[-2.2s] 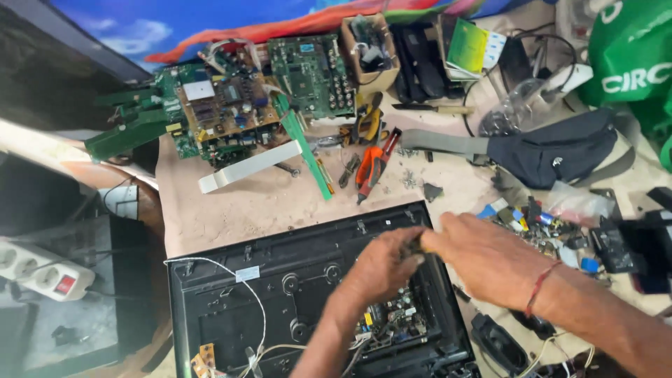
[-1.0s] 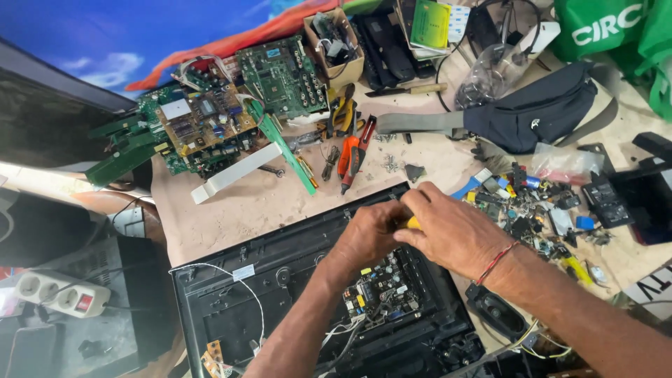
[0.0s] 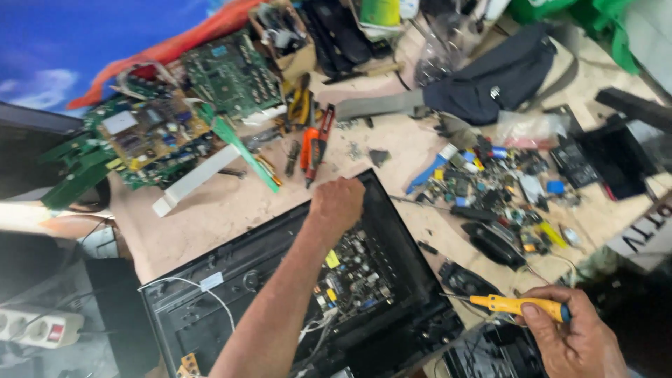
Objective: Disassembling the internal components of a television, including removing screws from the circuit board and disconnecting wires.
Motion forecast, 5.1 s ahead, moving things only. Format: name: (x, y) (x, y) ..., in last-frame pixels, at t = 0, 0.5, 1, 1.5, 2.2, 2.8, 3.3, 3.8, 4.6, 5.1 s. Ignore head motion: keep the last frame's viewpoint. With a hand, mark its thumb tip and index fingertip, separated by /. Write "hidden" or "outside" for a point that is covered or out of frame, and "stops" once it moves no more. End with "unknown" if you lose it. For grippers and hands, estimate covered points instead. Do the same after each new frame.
yellow screwdriver with blue cap: (514, 306) (518, 346) (472, 305) (429, 297) (440, 296) (456, 322) (465, 341) (458, 299) (409, 294) (436, 296)
gray cable bundle with white connectors: (315, 334) (315, 334) (315, 334) (315, 334) (241, 377) (279, 376) (279, 376) (279, 376) outside outside
left hand: (352, 203)/(350, 195) (413, 222)/(418, 224) (359, 294)/(368, 294) outside/(378, 344) (325, 350)/(312, 331) (432, 340)/(439, 310) (441, 328)/(432, 306) (353, 367)/(339, 354) (317, 349)/(311, 342) (337, 368)/(329, 366)
right hand: (529, 305)/(532, 296) (533, 353)/(536, 335) (485, 318)/(492, 294) (436, 311)/(437, 287) (420, 292)/(422, 284) (458, 333)/(469, 309) (469, 354)/(469, 339) (436, 299)/(433, 291) (397, 300)/(398, 285) (419, 303)/(419, 279)

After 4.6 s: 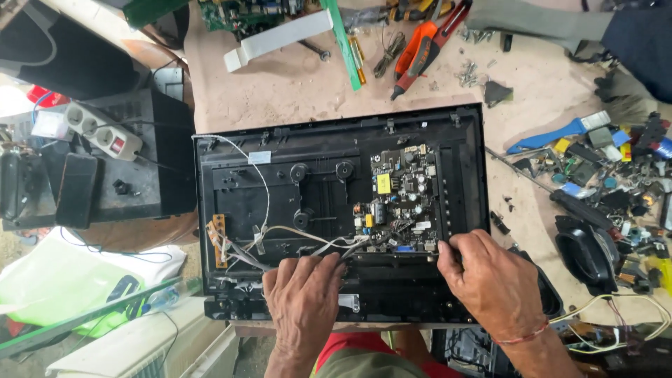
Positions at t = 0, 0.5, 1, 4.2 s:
yellow screwdriver with blue cap: (458, 257) (490, 273) (503, 279) (492, 251)
black main circuit board with yellow transformer: (402, 200) (416, 216) (421, 221) (341, 155)
gray cable bundle with white connectors: (278, 267) (306, 287) (324, 303) (304, 272)
left hand: (341, 265)/(337, 255) (356, 292)/(349, 286) (358, 301)/(356, 308) (258, 255)/(255, 228)
right hand: (441, 257)/(449, 243) (466, 271)/(477, 248) (470, 262)/(491, 251) (493, 175)/(508, 166)

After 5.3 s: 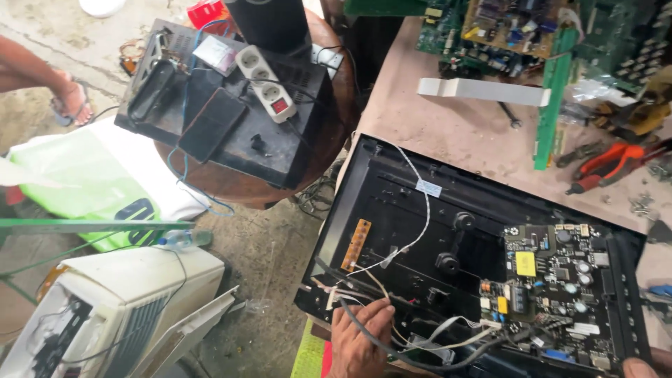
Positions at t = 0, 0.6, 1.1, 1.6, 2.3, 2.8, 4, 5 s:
yellow screwdriver with blue cap: hidden hidden (564, 373) outside outside (378, 231) (377, 223) (361, 225)
black main circuit board with yellow transformer: hidden hidden (519, 285) (520, 281) (512, 271) stops
gray cable bundle with white connectors: (391, 349) (369, 364) (390, 323) (423, 296) (395, 300) (337, 312) stops
left hand: (391, 316)/(394, 312) (365, 326)/(368, 324) (388, 334)/(389, 322) (423, 327)/(421, 299) (437, 342)/(436, 311) (369, 291)/(359, 269) (363, 234)/(365, 233) (362, 231)/(366, 232)

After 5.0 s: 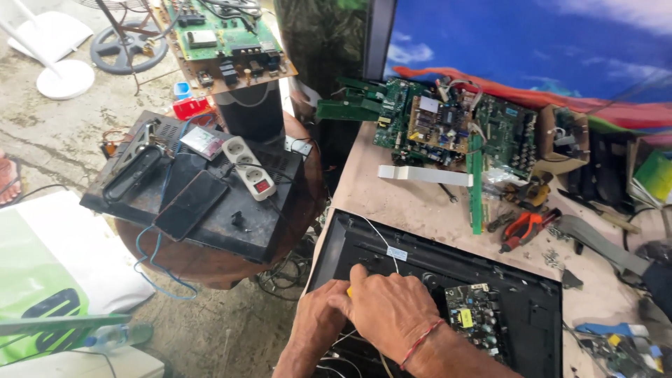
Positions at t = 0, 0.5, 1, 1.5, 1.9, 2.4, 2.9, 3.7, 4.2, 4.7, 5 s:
yellow screwdriver with blue cap: (350, 292) (352, 289) (356, 294) (361, 300) (355, 300) (394, 321) (375, 363) (364, 348) (353, 343) (341, 349) (334, 352)
left hand: (343, 300)/(346, 301) (338, 305)/(349, 294) (343, 303)/(344, 308) (344, 296)/(351, 306) (348, 298)/(353, 303) (343, 280)/(344, 297) (326, 297)/(331, 290) (320, 340)/(322, 321) (335, 345)/(320, 336) (324, 347)/(328, 340) (325, 344)/(334, 338)
right hand: (334, 299)/(359, 293) (366, 313)/(349, 297) (340, 305)/(359, 296) (357, 306)/(365, 298) (356, 305)/(358, 290) (399, 339)/(397, 307) outside/(378, 347) (369, 367)/(363, 333) (357, 364)/(349, 329) (334, 372)/(339, 362) (350, 372)/(347, 376)

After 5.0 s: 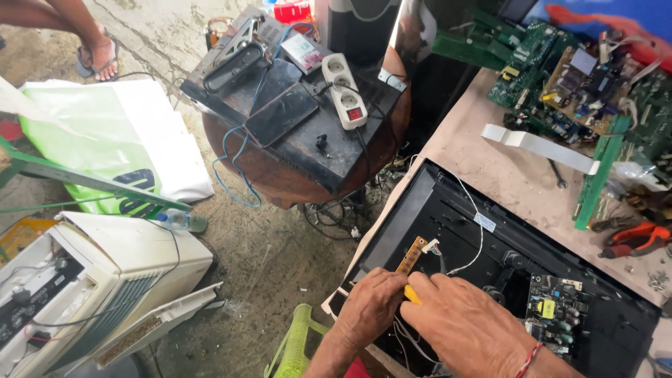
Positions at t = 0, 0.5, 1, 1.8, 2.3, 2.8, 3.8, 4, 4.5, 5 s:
yellow screwdriver with blue cap: (412, 294) (416, 287) (404, 290) hidden hidden (445, 294) outside outside outside outside
black main circuit board with yellow transformer: (556, 317) (556, 317) (556, 317) (556, 317) (556, 317) (556, 317) (556, 317) (556, 317) (547, 326) (544, 328)
gray cable bundle with white connectors: (442, 265) (442, 265) (442, 265) (442, 265) (442, 265) (442, 265) (442, 265) (442, 265) (442, 265) (464, 328)
left hand: (400, 284)/(409, 282) (404, 286)/(401, 282) (398, 286)/(404, 292) (392, 284)/(390, 298) (401, 280)/(398, 292) (394, 290)/(387, 275) (426, 239)/(426, 227) (398, 265)/(391, 250) (409, 279)/(395, 271) (405, 273)/(391, 274)
right hand: (425, 317)/(422, 320) (405, 307)/(413, 301) (383, 311)/(410, 285) (371, 307)/(408, 288) (379, 302)/(403, 282) (457, 322)/(440, 292) outside (575, 376)/(574, 369) (566, 362)/(575, 366) (570, 375)/(578, 376)

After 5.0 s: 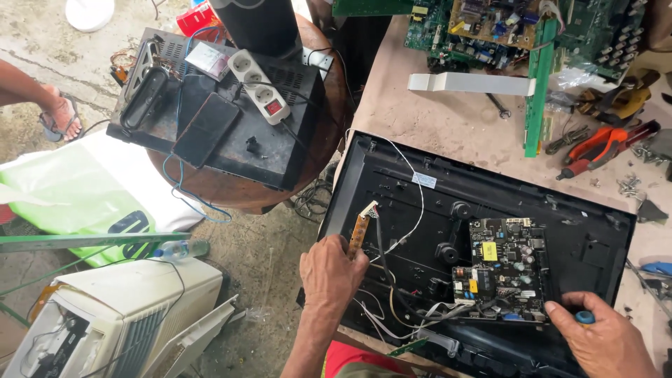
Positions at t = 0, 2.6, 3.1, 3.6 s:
black main circuit board with yellow transformer: (504, 270) (634, 199) hidden hidden
narrow orange button board: (358, 235) (473, 288) hidden hidden
gray cable bundle with white connectors: (399, 297) (468, 305) hidden hidden
small green sensor board: (410, 345) (511, 259) hidden hidden
left hand: (357, 251)/(347, 255) (402, 286)/(400, 299) (420, 295)/(436, 274) (469, 287)/(479, 262)
right hand: (549, 307)/(561, 305) outside unknown

